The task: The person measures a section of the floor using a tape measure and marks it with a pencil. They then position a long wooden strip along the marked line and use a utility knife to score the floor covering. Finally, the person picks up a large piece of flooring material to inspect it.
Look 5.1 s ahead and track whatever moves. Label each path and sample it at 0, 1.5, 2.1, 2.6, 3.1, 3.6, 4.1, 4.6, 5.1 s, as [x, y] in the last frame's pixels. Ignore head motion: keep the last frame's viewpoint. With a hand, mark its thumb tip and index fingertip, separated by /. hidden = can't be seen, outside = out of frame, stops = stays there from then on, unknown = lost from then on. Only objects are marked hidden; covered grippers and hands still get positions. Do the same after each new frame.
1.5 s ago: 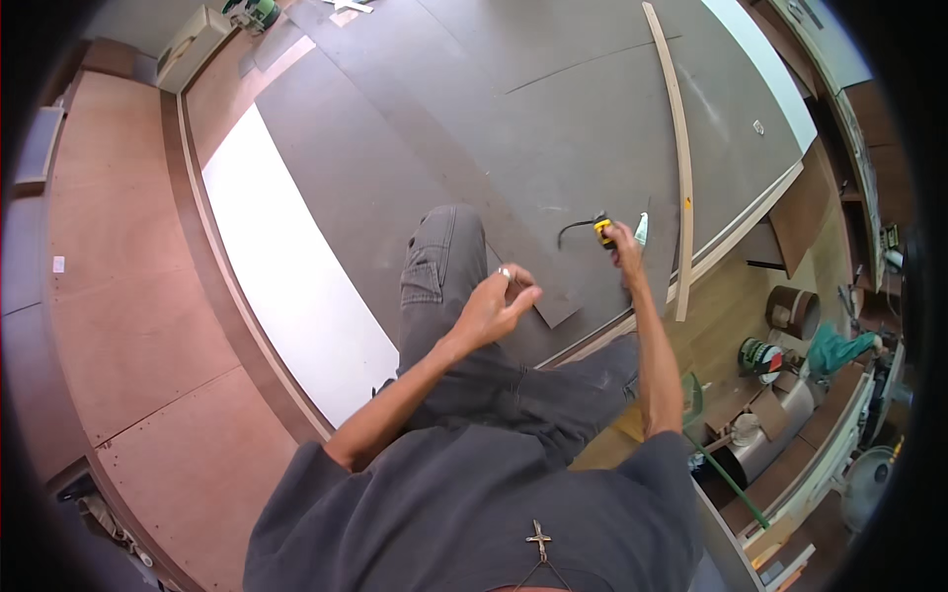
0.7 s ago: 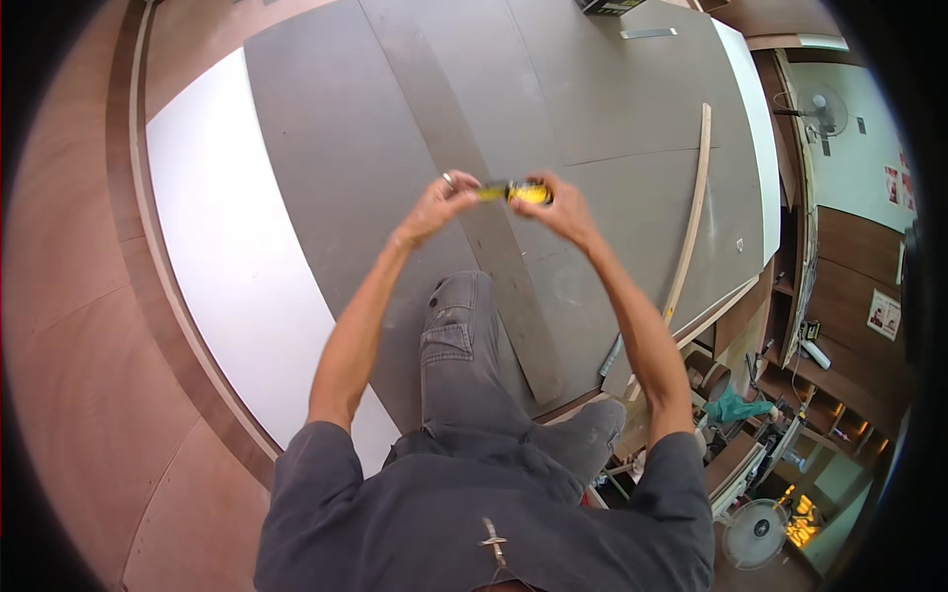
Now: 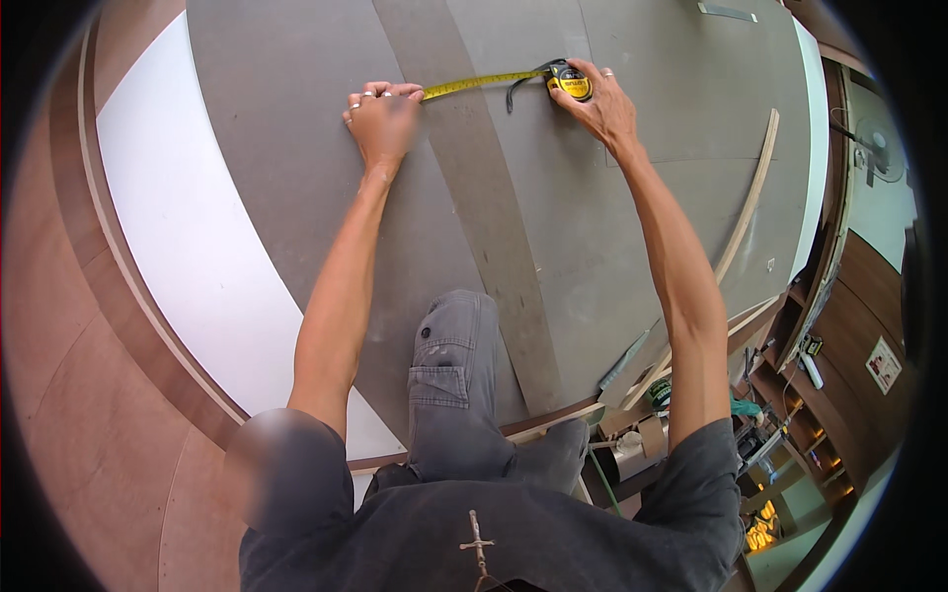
yellow pencil: hidden [510, 83] [514, 84] [511, 84] [510, 83] [571, 246] [550, 365] hidden hidden
long dark grey laminate strip: [474, 170] [474, 170] [474, 170] [474, 170] [474, 170] [474, 170] [444, 106] [464, 124] [463, 143]
right hand: [554, 90]/[573, 62] [491, 85]/[497, 81] [490, 84]/[496, 81] [491, 84]/[497, 80] [490, 85]/[496, 81] [565, 227]/[562, 225] [543, 363]/[552, 361] [591, 393]/[598, 392] [614, 231]/[641, 206]

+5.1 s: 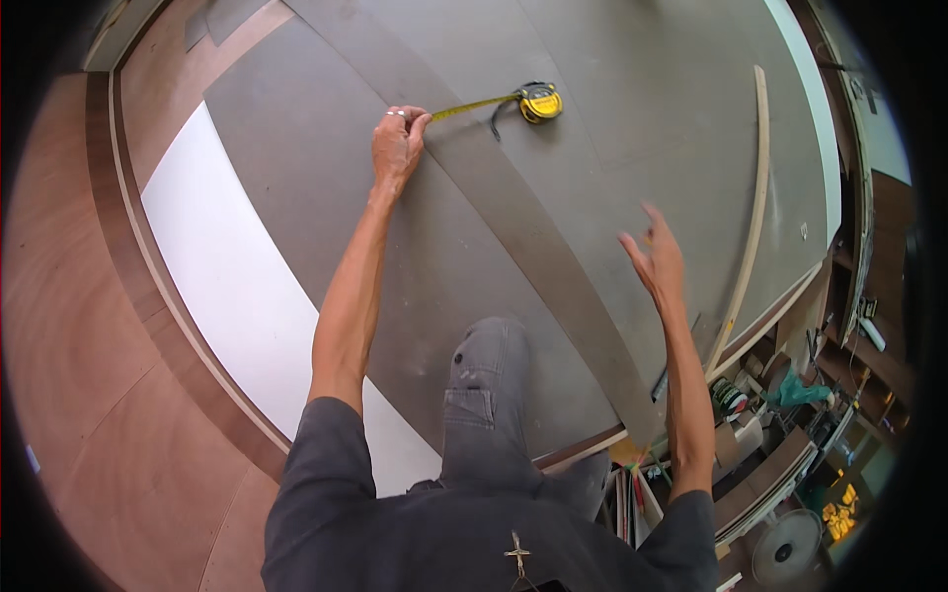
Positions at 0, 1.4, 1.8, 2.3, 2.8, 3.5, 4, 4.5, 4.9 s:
yellow and black tape measure: [539, 102] outside outside outside outside outside outside outside outside
left hand: [427, 117]/[425, 119] [331, 34]/[330, 23] [323, 32]/[321, 22] [329, 31]/[327, 28] [331, 31]/[329, 26] [331, 33]/[330, 27] [332, 34]/[330, 28] [334, 39]/[331, 29] [335, 44]/[333, 31]
right hand: [624, 235]/[646, 205] outside outside outside outside outside outside outside outside

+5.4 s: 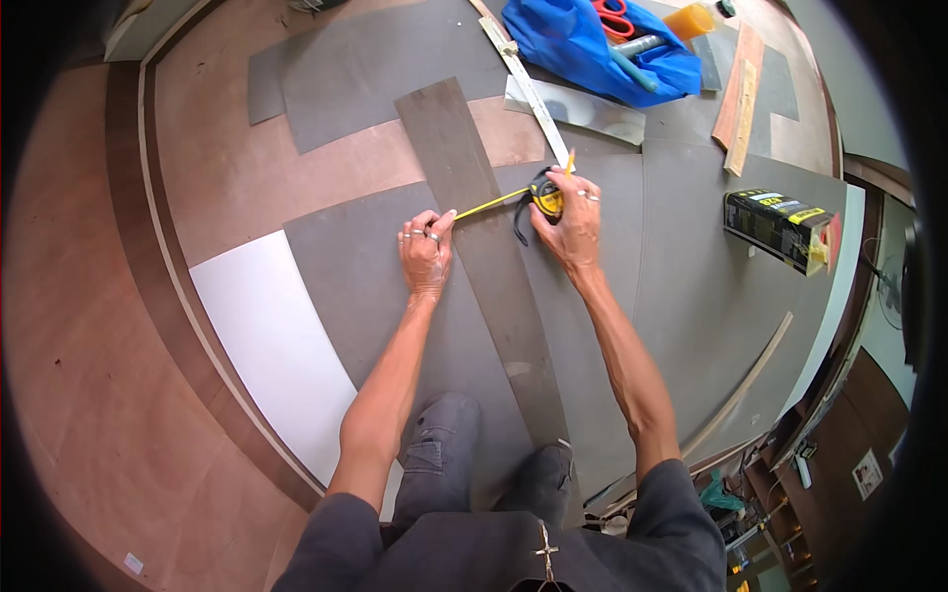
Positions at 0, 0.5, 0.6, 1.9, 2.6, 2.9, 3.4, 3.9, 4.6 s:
yellow and black tape measure: [548, 195] [503, 90] [501, 90] [467, 114] [461, 112] [463, 110] [461, 107] [462, 106] [469, 110]
yellow pencil: [570, 163] [517, 50] [513, 48] [452, 43] [468, 94] [454, 111] [455, 112] [453, 110] [489, 110]
left hand: [449, 225]/[452, 213] [405, 117]/[404, 110] [408, 116]/[408, 110] [395, 126]/[393, 122] stops
right hand: [538, 209]/[552, 177] [490, 101]/[501, 65] [488, 101]/[499, 63] [451, 76]/[447, 56] [448, 95]/[449, 91] [447, 114]/[453, 107] [447, 115]/[456, 109] [445, 114]/[456, 110] [476, 84]/[479, 91]

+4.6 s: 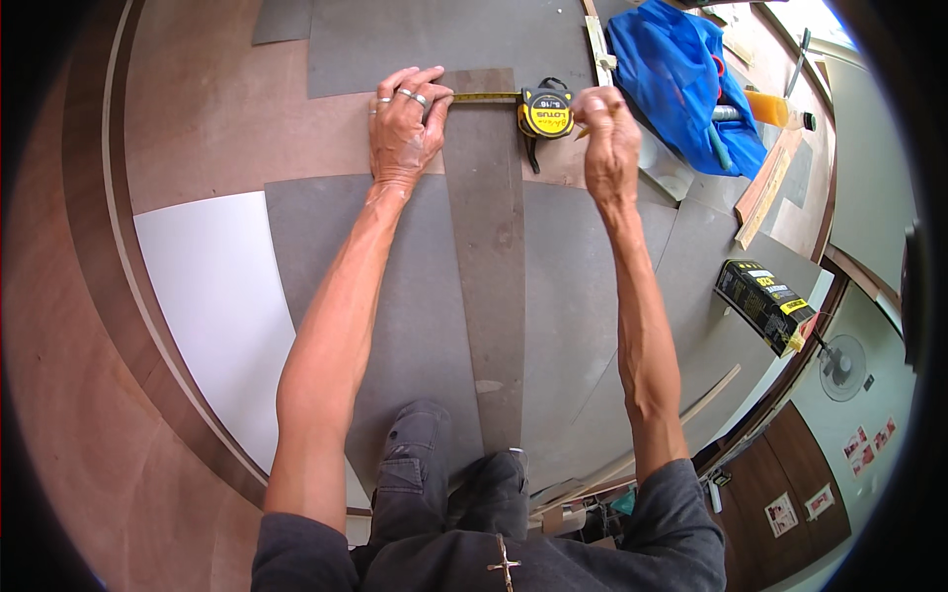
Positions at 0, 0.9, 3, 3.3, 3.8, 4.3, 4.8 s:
yellow and black tape measure: [545, 112] [582, 268] [309, 426] [296, 402] [294, 409] [307, 441] [323, 476]
long light wooden strip: [693, 408] [693, 408] [693, 408] [693, 408] [693, 408] [646, 430] [664, 425]
left hand: [445, 99]/[444, 95] [438, 82]/[427, 50] [320, 417]/[300, 396] [303, 386]/[286, 365] [295, 390]/[285, 367] [399, 422]/[398, 406] [417, 393]/[416, 375]
right hand: [584, 97]/[578, 103] [558, 271]/[592, 245] unknown

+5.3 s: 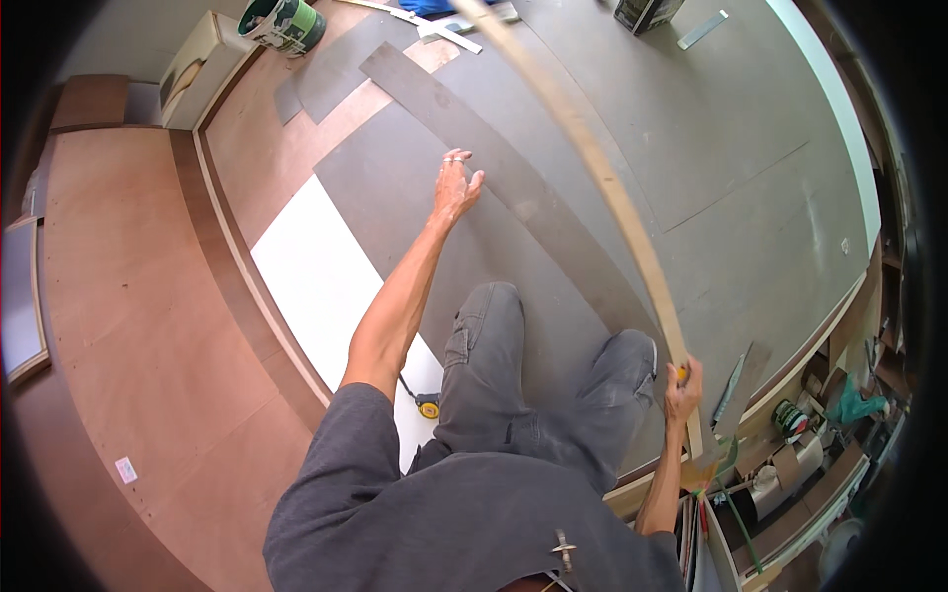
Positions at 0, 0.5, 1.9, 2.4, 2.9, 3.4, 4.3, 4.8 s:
long light wooden strip: [600, 170] [523, 183] [531, 200] [533, 212] [526, 228] [539, 229] [548, 204] [543, 198]
left hand: [477, 170]/[465, 154] [432, 108]/[413, 110] [443, 112]/[416, 102] [441, 113]/[414, 103] [431, 113]/[407, 101] [436, 112]/[409, 99] [441, 115]/[431, 105] [446, 113]/[409, 102]
right hand: [672, 366]/[688, 356] [595, 288]/[611, 275] [585, 286]/[602, 269] [598, 308]/[611, 286] [592, 310]/[606, 290] [618, 339]/[632, 321] [625, 335]/[637, 316] [626, 338]/[637, 316]

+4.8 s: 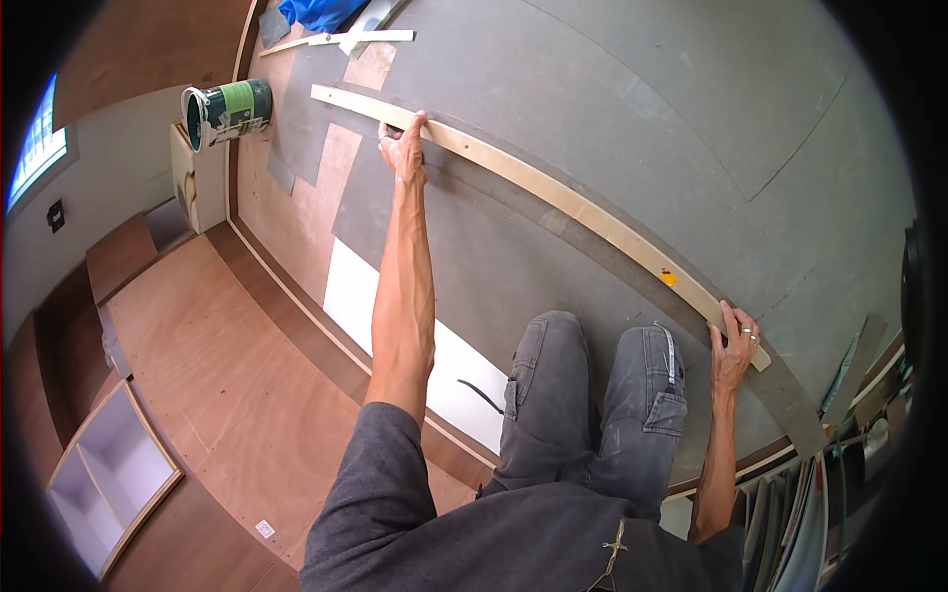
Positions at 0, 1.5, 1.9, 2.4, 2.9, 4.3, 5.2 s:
long light wooden strip: [560, 197] [585, 211] [588, 208] [576, 194] [546, 203] [471, 149] [478, 156]
metal utility knife: [838, 377] [838, 377] [838, 377] [838, 377] [838, 377] [349, 89] [399, 110]
left hand: [423, 116]/[384, 120] [435, 134]/[376, 118] [436, 127]/[387, 112] [429, 118]/[373, 102] [407, 135]/[366, 121] [437, 140]/[372, 109] [435, 141]/[369, 110]
right hand: [718, 328]/[727, 303] [710, 327]/[725, 303] [748, 352]/[751, 355] [746, 334]/[749, 336] [770, 337]/[770, 335] [366, 95]/[370, 81] [445, 124]/[442, 108]

